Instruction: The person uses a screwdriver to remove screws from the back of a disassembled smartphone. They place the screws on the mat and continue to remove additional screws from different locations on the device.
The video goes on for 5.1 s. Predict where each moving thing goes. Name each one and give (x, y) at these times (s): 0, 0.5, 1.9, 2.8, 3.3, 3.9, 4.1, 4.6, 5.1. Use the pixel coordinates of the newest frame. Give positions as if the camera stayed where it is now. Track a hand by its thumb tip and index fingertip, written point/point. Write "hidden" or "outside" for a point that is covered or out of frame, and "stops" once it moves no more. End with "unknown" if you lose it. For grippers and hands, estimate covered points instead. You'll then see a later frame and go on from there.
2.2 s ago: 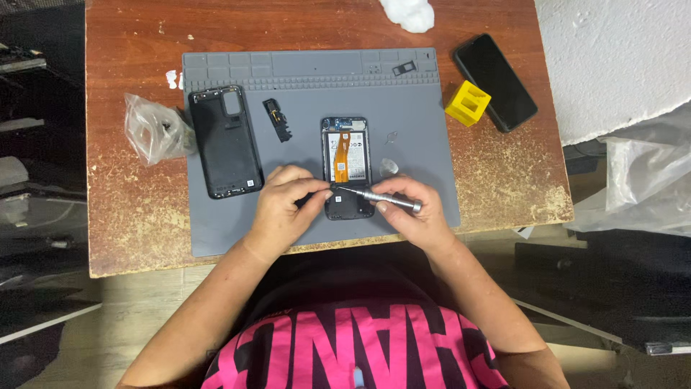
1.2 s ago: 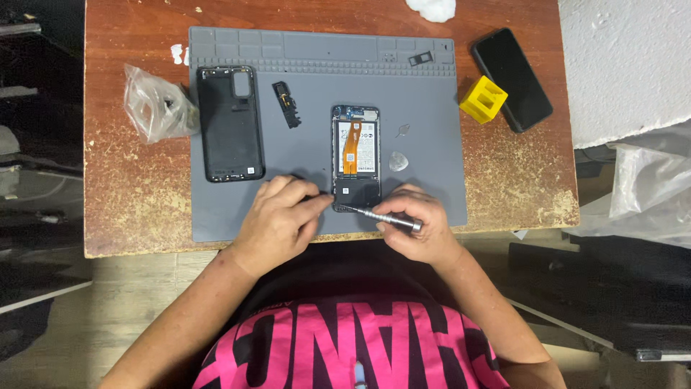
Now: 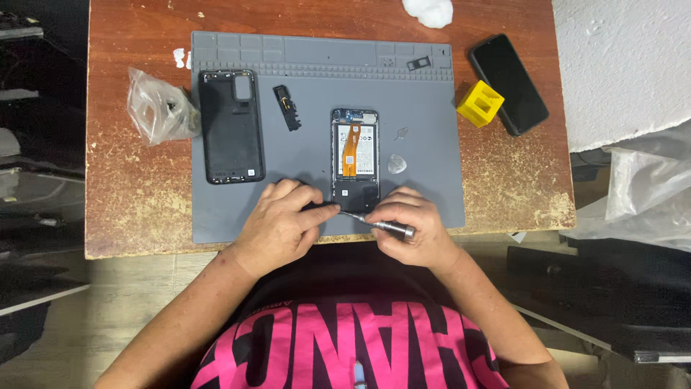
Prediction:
silver precision screwdriver: (380, 224) (366, 214) (356, 202) (349, 198) (346, 192) (349, 210) (385, 176) (358, 173) (368, 177)
left hand: (317, 220)/(333, 213) (320, 216)/(328, 214) (351, 214)/(343, 203) (340, 211)/(346, 202) (345, 210)/(340, 209) (343, 213)/(343, 206) (337, 225)/(340, 210) (329, 229)/(337, 215) (328, 229)/(335, 218)
right hand: (370, 228)/(367, 222) (354, 221)/(358, 212) (326, 211)/(354, 201) (339, 211)/(354, 204) (339, 204)/(346, 203) (343, 221)/(332, 210) (372, 186)/(375, 173) (348, 177)/(348, 166) (357, 179)/(357, 168)

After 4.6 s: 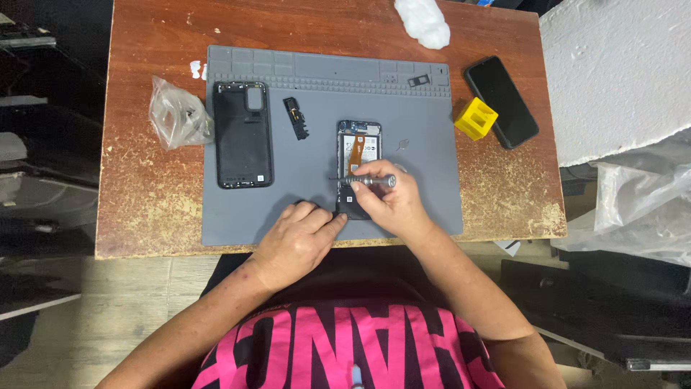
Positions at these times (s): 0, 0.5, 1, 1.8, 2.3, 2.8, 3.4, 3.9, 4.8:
silver precision screwdriver: (365, 179) (374, 183) (390, 229) (389, 231) (386, 239) (384, 240) (389, 240) (387, 242) (384, 244)
right hand: (355, 183)/(355, 173) (364, 184)/(364, 174) (382, 234)/(388, 221) (380, 236)/(387, 225) (376, 239)/(384, 227) (376, 242)/(381, 231) (378, 240)/(383, 229) (376, 242)/(381, 231) (376, 244)/(380, 236)

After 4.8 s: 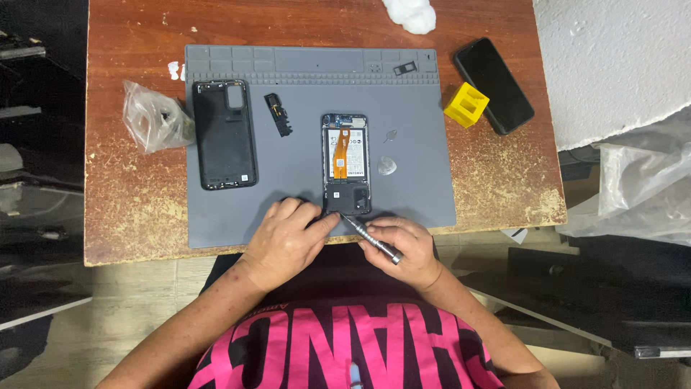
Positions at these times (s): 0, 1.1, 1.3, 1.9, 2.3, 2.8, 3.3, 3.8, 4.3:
silver precision screwdriver: (371, 239) (361, 215) (348, 202) (350, 206) (356, 196) (352, 205) (353, 197) (351, 195) (356, 202)
left hand: (325, 230)/(336, 219) (340, 223)/(339, 211) (348, 218)/(338, 208) (352, 220)/(340, 208) (344, 224)/(345, 206) (344, 220)/(348, 212) (342, 214)/(350, 205) (338, 206)/(349, 201) (341, 210)/(351, 208)
right hand: (363, 239)/(367, 231) (334, 211)/(357, 211) (327, 191)/(350, 209) (329, 220)/(353, 208) (332, 215)/(342, 205) (337, 222)/(343, 209) (338, 213)/(342, 203) (335, 210)/(340, 201) (340, 216)/(340, 204)

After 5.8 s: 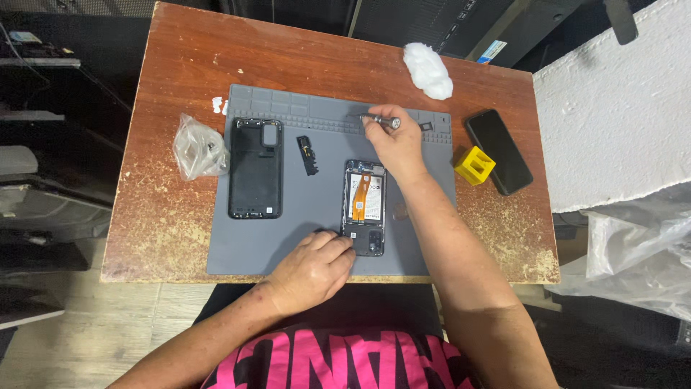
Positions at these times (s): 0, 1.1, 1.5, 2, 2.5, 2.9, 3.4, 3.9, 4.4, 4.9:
silver precision screwdriver: (381, 120) (406, 178) (403, 271) (401, 276) (399, 281) (400, 281) (402, 280) (406, 275) (405, 260) (402, 260)
right hand: (367, 123)/(371, 113) (394, 179)/(399, 166) (396, 278)/(403, 262) (392, 279)/(399, 269) (387, 281)/(395, 273) (387, 282)/(395, 273) (392, 280)/(398, 274) (396, 277)/(402, 268) (401, 263)/(403, 253) (395, 265)/(398, 253)

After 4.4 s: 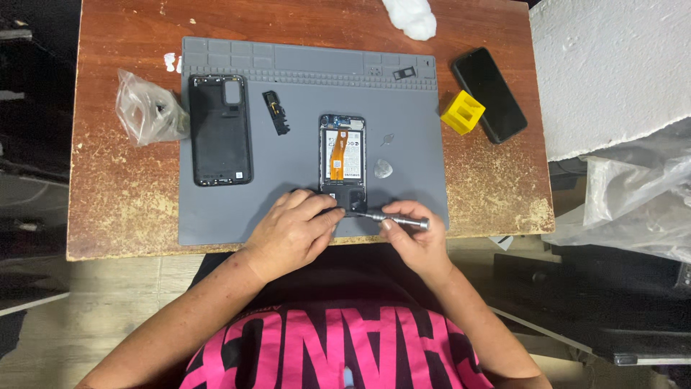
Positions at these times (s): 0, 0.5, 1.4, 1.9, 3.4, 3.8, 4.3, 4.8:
silver precision screwdriver: (389, 218) (385, 218) (387, 236) (385, 233) (394, 227) stops
right hand: (384, 221)/(386, 212) (378, 224)/(381, 212) (379, 239)/(387, 227) (380, 237)/(390, 227) (383, 229)/(391, 218) (379, 229)/(386, 217) stops

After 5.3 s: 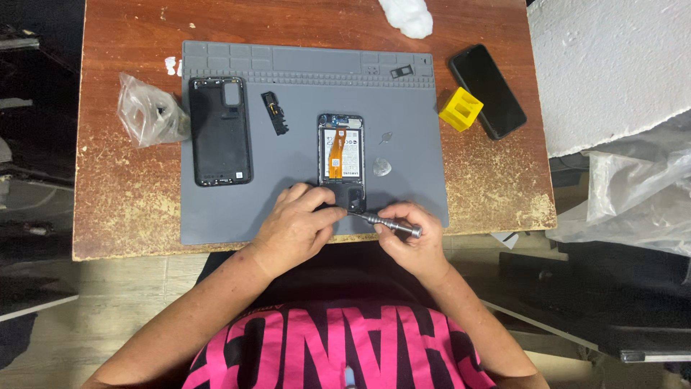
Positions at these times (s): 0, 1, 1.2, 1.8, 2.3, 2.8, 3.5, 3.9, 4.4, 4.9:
silver precision screwdriver: (389, 224) (386, 223) (387, 222) (362, 192) (354, 196) (356, 200) (362, 199) (357, 200) (371, 194) (421, 180)
left hand: (330, 220)/(340, 218) (332, 219)/(338, 218) (332, 218)/(337, 216) (362, 207)/(353, 205) (354, 213)/(345, 203) (355, 216)/(348, 206) (352, 210)/(357, 207) (355, 210)/(358, 202) (333, 195)/(342, 197) (323, 212)/(330, 206)
right hand: (377, 225)/(385, 214) (373, 223)/(380, 212) (367, 223)/(374, 212) (339, 207)/(362, 198) (341, 216)/(360, 196) (341, 218)/(357, 200) (349, 207)/(352, 201) (338, 210)/(365, 200) (340, 186)/(371, 200) (442, 165)/(437, 183)

